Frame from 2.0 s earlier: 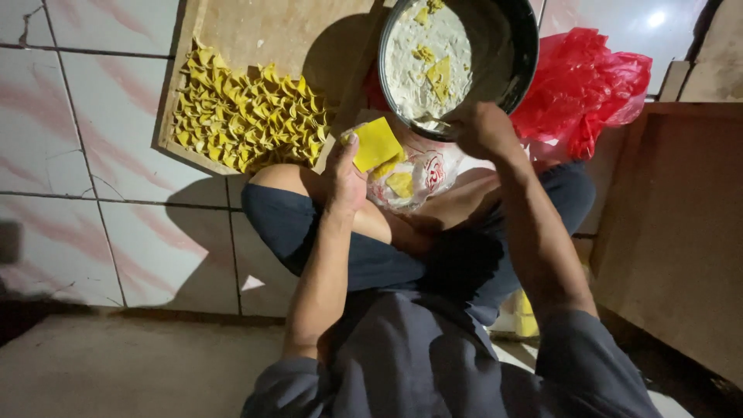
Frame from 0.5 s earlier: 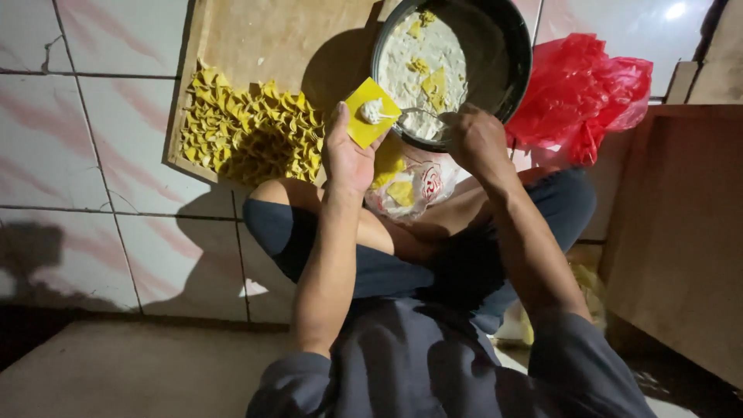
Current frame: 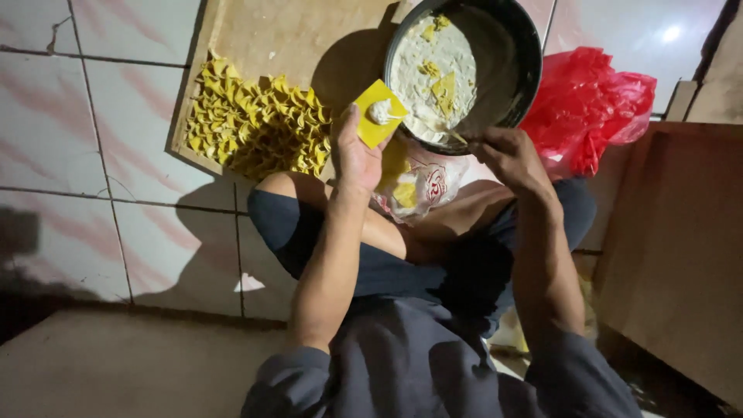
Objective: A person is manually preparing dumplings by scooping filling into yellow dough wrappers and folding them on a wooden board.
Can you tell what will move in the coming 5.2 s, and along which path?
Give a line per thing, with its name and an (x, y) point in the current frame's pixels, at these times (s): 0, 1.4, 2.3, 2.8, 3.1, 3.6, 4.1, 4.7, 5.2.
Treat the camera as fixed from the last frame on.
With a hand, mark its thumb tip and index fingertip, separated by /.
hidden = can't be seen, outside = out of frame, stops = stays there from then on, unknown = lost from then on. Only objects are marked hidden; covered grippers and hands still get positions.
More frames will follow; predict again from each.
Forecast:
metal fork: (455, 136) (464, 132) (448, 142) (440, 127) (440, 129) (449, 152) (435, 170) (485, 159) (485, 183)
yellow dumpling wrapper: (378, 114) (375, 157) (374, 133) (372, 141) (369, 142) (376, 140) (395, 147) (425, 192) (446, 200)
left hand: (353, 100)/(359, 103) (349, 143)/(360, 141) (352, 120)/(359, 119) (352, 130)/(356, 130) (350, 131)/(353, 133) (358, 128)/(362, 128) (365, 133)/(369, 136) (413, 183)/(411, 178) (433, 209)/(437, 204)
right hand: (473, 148)/(459, 143) (477, 147)/(467, 132) (454, 147)/(446, 145) (463, 143)/(456, 145) (464, 148)/(453, 145) (466, 166)/(454, 151) (452, 191)/(450, 182) (442, 188)/(460, 195) (443, 205)/(454, 205)

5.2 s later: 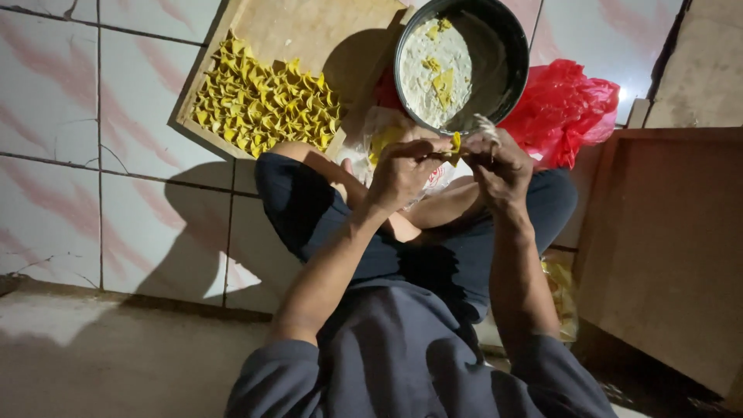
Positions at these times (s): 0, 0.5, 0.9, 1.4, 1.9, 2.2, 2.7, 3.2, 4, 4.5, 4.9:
metal fork: (490, 132) (501, 117) (499, 111) (480, 115) (467, 113) (467, 106) (487, 92) (468, 84) (480, 87) (484, 97) (501, 99)
yellow dumpling wrapper: (455, 147) (452, 158) (449, 159) (440, 165) (436, 146) (434, 146) (305, 59) hidden hidden hidden hidden
wooden board: (303, 63) (303, 63) (303, 63) (303, 63) (303, 63) (303, 63) (303, 63) (303, 63) (303, 63) (299, 58) (289, 80)
left hand: (443, 154)/(447, 149) (449, 161)/(450, 158) (447, 162)/(446, 156) (435, 168)/(449, 148) (429, 153)/(435, 139) (427, 154)/(435, 141) (299, 65)/(311, 66) (268, 57)/(273, 47) (297, 59)/(301, 43) (367, 82)/(372, 96) (353, 107)/(351, 107)
right hand: (451, 156)/(461, 154) (456, 162)/(479, 143) (452, 165)/(475, 139) (443, 164)/(468, 126) (452, 154)/(452, 145) (443, 148)/(447, 141) (467, 128)/(469, 120) (453, 115)/(460, 122) (465, 121)/(468, 113) (465, 129)/(470, 117) (479, 132)/(484, 122)

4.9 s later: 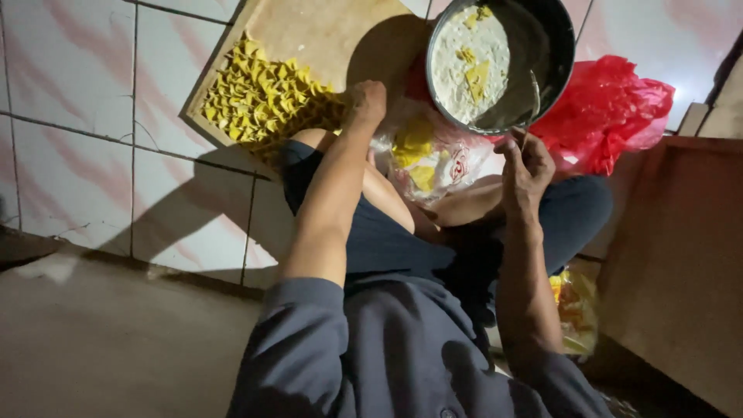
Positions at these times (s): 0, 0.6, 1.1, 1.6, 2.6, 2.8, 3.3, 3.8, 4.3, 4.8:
metal fork: (535, 104) (530, 109) (504, 112) (492, 110) (475, 116) (475, 110) (493, 101) (490, 99) (470, 126) (509, 78)
yellow dumpling wrapper: hidden hidden (418, 140) (398, 101) (405, 101) (400, 100) (443, 88) (440, 78) (438, 87) (437, 97)
left hand: (379, 100)/(377, 99) (419, 144)/(413, 134) (412, 132)/(416, 133) (382, 76)/(391, 88) (394, 83)/(398, 83) (389, 80)/(387, 77) (426, 70)/(429, 72) (418, 58)/(430, 59) (413, 66)/(423, 68) (427, 69)/(435, 72)
right hand: (508, 138)/(514, 127) (505, 144)/(509, 134) (486, 145)/(487, 133) (492, 120)/(487, 128) (481, 127)/(488, 132) (481, 116)/(474, 113) (508, 132)/(505, 109) (503, 142)/(501, 127) (489, 154)/(481, 139) (510, 123)/(506, 100)

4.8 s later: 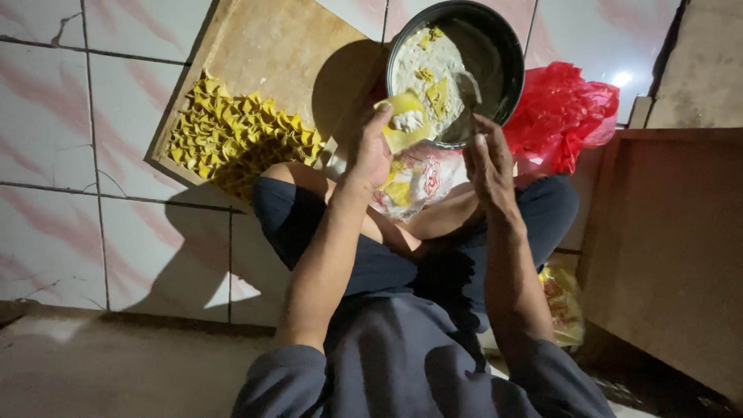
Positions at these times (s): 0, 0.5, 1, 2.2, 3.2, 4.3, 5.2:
metal fork: (470, 99) (434, 114) (425, 109) (481, 111) (491, 127) (497, 115) (481, 90)
yellow dumpling wrapper: (404, 122) (373, 108) (366, 108) (401, 120) (456, 158) (442, 166) hidden
left hand: (392, 97)/(400, 97) (353, 91)/(362, 92) (351, 90)/(355, 93) (388, 101)/(399, 98) (445, 165)/(444, 166) (440, 170)/(440, 168) (428, 168)/(437, 171)
right hand: (477, 142)/(471, 119) (448, 130)/(449, 132) (430, 124)/(420, 121) (456, 155)/(470, 131) (457, 165)/(465, 159) (448, 166)/(472, 135) (450, 156)/(472, 126)

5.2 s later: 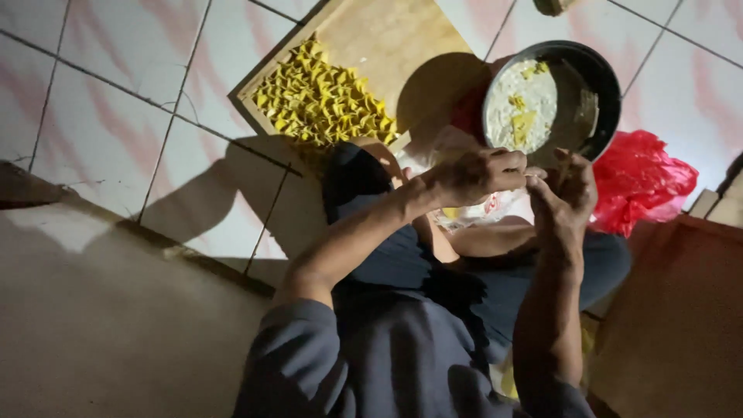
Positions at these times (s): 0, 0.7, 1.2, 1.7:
metal fork: (584, 125) (568, 131) (574, 145) (570, 148)
left hand: (515, 179)/(523, 184) (335, 49)/(339, 59) (330, 59)/(335, 57) (334, 61)/(337, 62)
right hand: (530, 178)/(562, 156) (539, 162)/(553, 153) (545, 170)/(559, 162) (543, 175)/(556, 166)

